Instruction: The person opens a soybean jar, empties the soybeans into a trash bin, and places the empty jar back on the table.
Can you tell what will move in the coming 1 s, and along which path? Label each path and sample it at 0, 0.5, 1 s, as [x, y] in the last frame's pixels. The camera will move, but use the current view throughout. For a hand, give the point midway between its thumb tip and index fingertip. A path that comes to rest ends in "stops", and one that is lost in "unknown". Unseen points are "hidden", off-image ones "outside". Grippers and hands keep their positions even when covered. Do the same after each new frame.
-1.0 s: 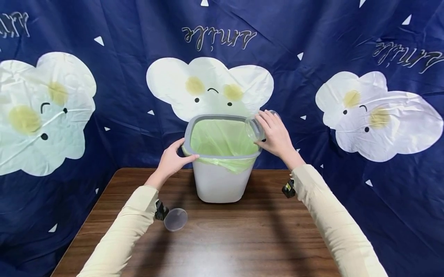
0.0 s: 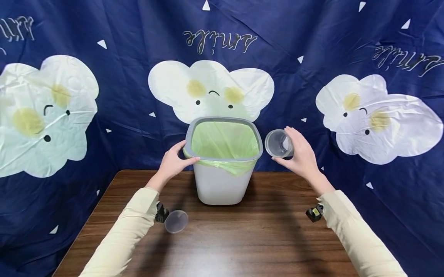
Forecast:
clear plastic jar: [280, 144] [293, 160] hidden
right hand: [274, 145] [287, 160] unknown

